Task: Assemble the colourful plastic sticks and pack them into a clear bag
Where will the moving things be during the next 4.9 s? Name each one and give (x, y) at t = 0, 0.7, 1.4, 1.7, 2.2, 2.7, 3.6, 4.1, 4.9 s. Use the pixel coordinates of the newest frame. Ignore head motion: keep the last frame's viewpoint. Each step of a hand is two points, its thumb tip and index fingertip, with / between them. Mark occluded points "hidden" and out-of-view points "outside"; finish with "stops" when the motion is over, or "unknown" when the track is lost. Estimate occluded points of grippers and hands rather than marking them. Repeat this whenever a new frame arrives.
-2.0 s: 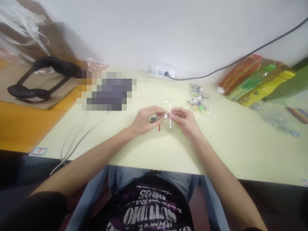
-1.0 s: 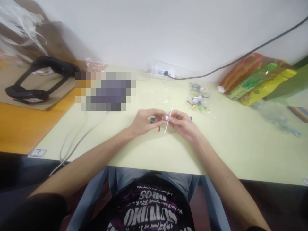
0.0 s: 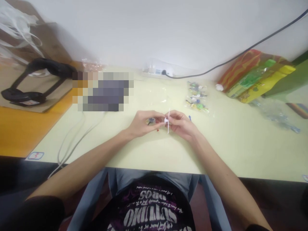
green round connector: hidden hidden (178, 121) (178, 121) (178, 120) (173, 119) (163, 119) (162, 116) (162, 116)
left hand: (164, 125)/(167, 119) (167, 123)/(168, 117) (166, 124)/(168, 119) (165, 123)/(167, 120) (164, 123)/(169, 116) (167, 123)/(169, 121) (159, 121)/(162, 120) stops
right hand: (168, 119)/(168, 117) (167, 115)/(168, 114) (209, 93)/(201, 101) (183, 104)/(184, 110) (176, 121)/(174, 119) (171, 117)/(172, 120) (175, 119)/(178, 122) (176, 120)/(179, 122) (177, 119)/(175, 118)

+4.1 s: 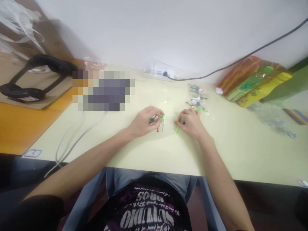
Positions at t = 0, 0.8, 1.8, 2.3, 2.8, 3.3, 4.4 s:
green plastic stick: (178, 127) (180, 130) (178, 133) (177, 133) (176, 132) (175, 132) (175, 118)
left hand: (160, 120)/(162, 119) (160, 120)/(162, 120) (160, 121)/(162, 120) (160, 121)/(162, 120) (160, 120)/(162, 120) (160, 120)/(161, 119) (161, 118)/(168, 116)
right hand: (176, 122)/(179, 124) (178, 121)/(176, 120) (174, 122)/(171, 121) (173, 121)/(170, 120) (174, 121)/(171, 123) (171, 121)/(173, 122) (174, 114)/(175, 112)

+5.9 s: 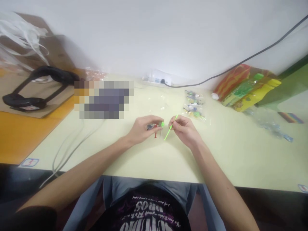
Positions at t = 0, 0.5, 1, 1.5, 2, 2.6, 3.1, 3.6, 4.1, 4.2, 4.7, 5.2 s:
green plastic stick: (171, 128) (166, 128) (167, 131) (178, 122) (168, 133) stops
green round connector: (163, 124) (164, 127) (164, 130) (177, 121) (172, 125) (168, 129) stops
blue plastic stick: hidden hidden hidden (190, 133) (190, 133) (190, 133) (190, 133) (185, 124) (185, 125) (185, 124) (181, 130) (180, 135)
blue round connector: hidden hidden hidden (183, 126) (177, 126) (178, 125) (173, 122) (172, 122) (171, 124) (171, 124) stops
left hand: (162, 128)/(163, 122) (163, 130)/(165, 125) (163, 132)/(165, 128) (176, 124)/(178, 121) (168, 129)/(171, 126) (171, 132)/(175, 124) (172, 126)/(172, 125) (171, 127)/(172, 126) (172, 127)/(174, 124) stops
right hand: (172, 123)/(171, 124) (167, 128)/(168, 126) (164, 128)/(167, 127) (192, 110)/(193, 111) (177, 131)/(177, 129) (179, 126)/(178, 129) (183, 125)/(191, 127) (188, 125)/(188, 128) (191, 126)/(189, 126) (191, 126)/(188, 126) (185, 126)/(183, 125) (183, 131)/(182, 132)

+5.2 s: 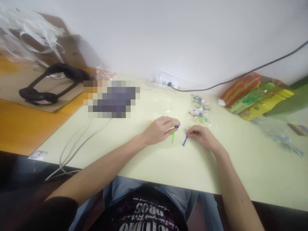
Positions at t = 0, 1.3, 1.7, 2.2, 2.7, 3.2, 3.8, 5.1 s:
blue plastic stick: (186, 139) (192, 130) (196, 122) (196, 120) (180, 122) (181, 125) stops
blue round connector: (177, 126) (176, 126) (176, 125) (177, 126) (177, 120) (178, 123) stops
left hand: (177, 130)/(180, 127) (177, 129)/(180, 126) (177, 129)/(181, 125) (176, 129)/(182, 127) (175, 123)/(177, 118) (177, 127)/(179, 121) (175, 125)/(176, 120) (175, 126)/(178, 122)
right hand: (188, 135)/(187, 136) (194, 129)/(195, 133) (199, 126)/(198, 128) (197, 121)/(195, 122) (182, 117)/(182, 118) (182, 118)/(182, 122) (179, 123)/(180, 120) (179, 124)/(180, 121)

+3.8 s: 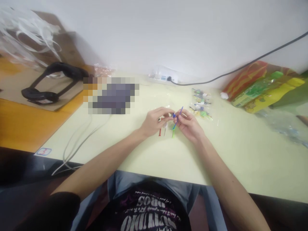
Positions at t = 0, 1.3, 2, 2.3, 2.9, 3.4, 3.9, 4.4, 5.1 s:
blue plastic stick: (178, 119) (178, 119) (178, 119) (178, 120) (188, 125) (181, 128) stops
blue round connector: (174, 116) (175, 117) (176, 119) (177, 120) (187, 125) (180, 128) stops
yellow plastic stick with connector: (148, 117) (148, 117) (148, 117) (148, 117) (148, 117) (148, 117) (148, 117) (142, 122) (190, 116)
clear plastic bag: (163, 100) (163, 100) (163, 100) (163, 100) (163, 100) (163, 100) (163, 100) (153, 102) (141, 158)
left hand: (173, 119)/(175, 114) (174, 121)/(177, 116) (176, 122)/(179, 117) (177, 122)/(180, 118) (159, 105)/(162, 97) (152, 110)/(156, 109) (151, 108)/(152, 109) (144, 96)/(145, 97) (130, 160)/(139, 165)
right hand: (178, 117)/(179, 114) (178, 118)/(179, 116) (178, 119)/(178, 119) (178, 119)/(180, 119) (185, 123)/(185, 117) (185, 116)/(185, 118) (144, 128)/(145, 123) (144, 121)/(141, 120) (191, 118)/(192, 111)

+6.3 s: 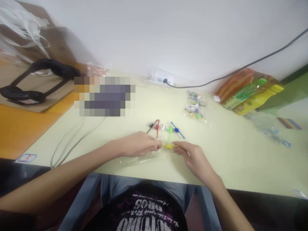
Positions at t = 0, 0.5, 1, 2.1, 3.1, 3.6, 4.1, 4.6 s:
yellow plastic stick with connector: (168, 147) (157, 153) (150, 154) (132, 157) (130, 152) stops
clear plastic bag: (147, 154) (144, 157) (144, 156) (141, 154) (136, 153) (137, 154) (140, 152) (141, 149)
left hand: (156, 149)/(154, 152) (157, 147)/(159, 149) (145, 172)/(155, 144) (144, 164)/(151, 140) (139, 162)/(145, 138) (139, 162)/(144, 137) (138, 158)/(143, 137) (139, 159)/(141, 134)
right hand: (178, 149)/(172, 147) (166, 149)/(160, 152) (160, 153)/(158, 153) (148, 155)/(141, 156) (143, 152)/(138, 154) (138, 154)/(134, 153) unknown

